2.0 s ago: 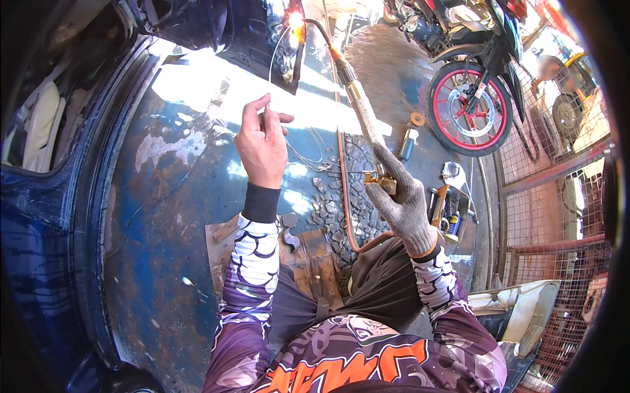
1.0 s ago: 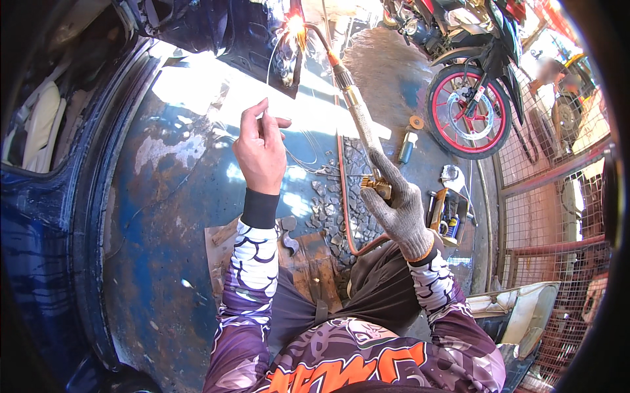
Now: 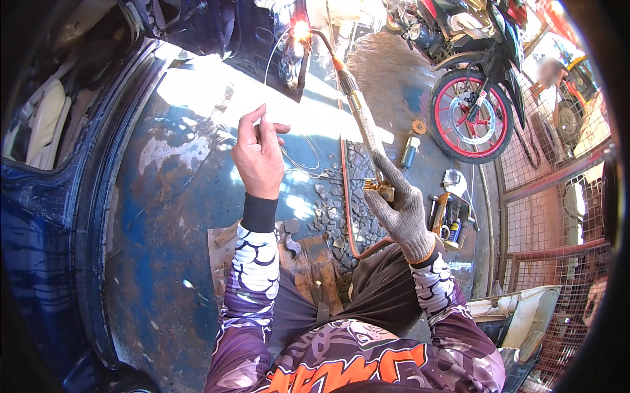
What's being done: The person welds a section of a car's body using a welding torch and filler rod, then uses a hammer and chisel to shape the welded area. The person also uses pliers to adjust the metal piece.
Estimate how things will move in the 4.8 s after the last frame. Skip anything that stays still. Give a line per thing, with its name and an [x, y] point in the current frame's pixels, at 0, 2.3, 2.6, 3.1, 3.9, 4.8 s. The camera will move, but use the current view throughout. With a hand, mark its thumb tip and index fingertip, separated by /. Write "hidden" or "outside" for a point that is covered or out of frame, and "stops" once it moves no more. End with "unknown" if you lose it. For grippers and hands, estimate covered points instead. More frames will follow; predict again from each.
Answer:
brass welding torch: [363, 118] [332, 217] [337, 210] [352, 201] [356, 163] [352, 161]
coiled filler wire: [265, 105] [278, 231] [280, 226] [266, 219] [258, 135] [268, 130]
left hand: [265, 122]/[267, 109] [276, 245]/[276, 239] [278, 241]/[278, 234] [264, 231]/[266, 223] [254, 146]/[259, 141] [262, 142]/[270, 138]
right hand: [368, 195]/[378, 155] [356, 290]/[355, 253] [360, 283]/[358, 248] [367, 272]/[369, 240] [360, 241]/[370, 207] [353, 231]/[366, 201]

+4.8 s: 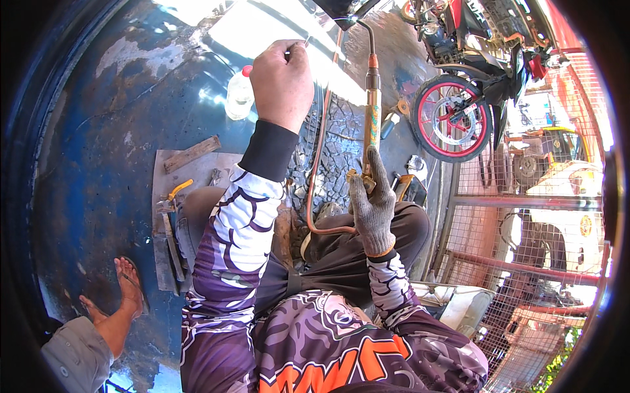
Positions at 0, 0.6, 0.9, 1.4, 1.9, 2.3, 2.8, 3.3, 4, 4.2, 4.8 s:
brass welding torch: [373, 108] [378, 107] [379, 106] [386, 106] stops
coiled filler wire: [309, 38] [318, 28] [315, 28] stops
right hand: [353, 180]/[372, 152] [359, 179]/[380, 149] [364, 180]/[382, 149] [374, 181]/[392, 149] stops

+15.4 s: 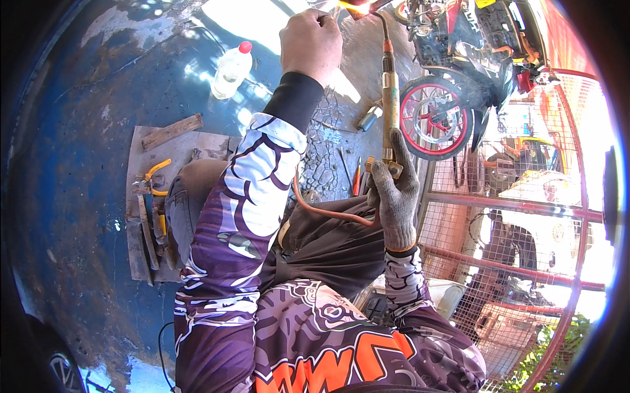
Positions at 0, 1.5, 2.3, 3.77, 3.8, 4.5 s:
brass welding torch: [390, 92] [475, 178] [460, 151] [387, 209] stops
coiled filler wire: [335, 12] [268, 45] [262, 53] [191, 86] [180, 83] [295, 122]
left hand: [328, 17]/[328, 23] outside/[282, 1] [277, 64]/[278, 66] [210, 50]/[210, 46] [190, 41]/[191, 37] [315, 122]/[312, 122]
right hand: [374, 166]/[393, 136] [439, 203]/[432, 190] [426, 199]/[423, 175] [381, 224]/[374, 224] [382, 225]/[374, 224] [381, 222]/[379, 226]

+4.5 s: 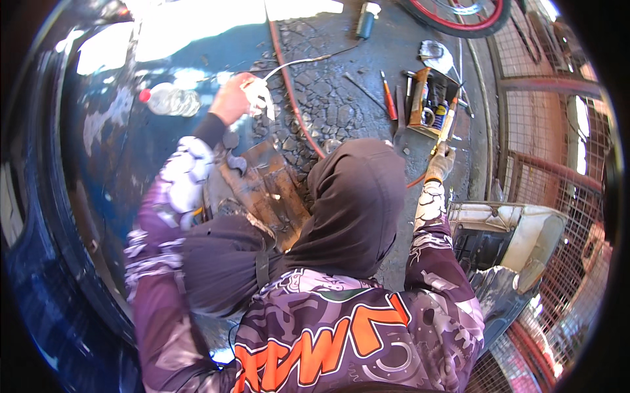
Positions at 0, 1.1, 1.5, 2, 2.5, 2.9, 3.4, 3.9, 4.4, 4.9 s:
coiled filler wire: [261, 90] hidden hidden [351, 134] stops
body hammer: hidden hidden [194, 228] [196, 227] [197, 237] [176, 228] [137, 217] [86, 166] [98, 106] [120, 64]
curved metal dolly block: [236, 163] [236, 163] [236, 163] [239, 157] [240, 157] [238, 152] [199, 69] outside [139, 0] outside
left hand: [260, 88]/[262, 87] [126, 209]/[128, 201] [200, 231]/[199, 232] [201, 230]/[193, 232] [201, 241]/[196, 245] [200, 251]/[197, 250] [148, 231]/[143, 226] [98, 188]/[95, 175] [101, 132]/[97, 122] [117, 80]/[110, 76]
right hand: [443, 142]/[444, 146] [446, 130]/[441, 132] [351, 88]/[354, 83] [245, 157]/[257, 144] [241, 168]/[246, 152] [241, 142]/[238, 144] [222, 45]/[198, 50] outside outside outside

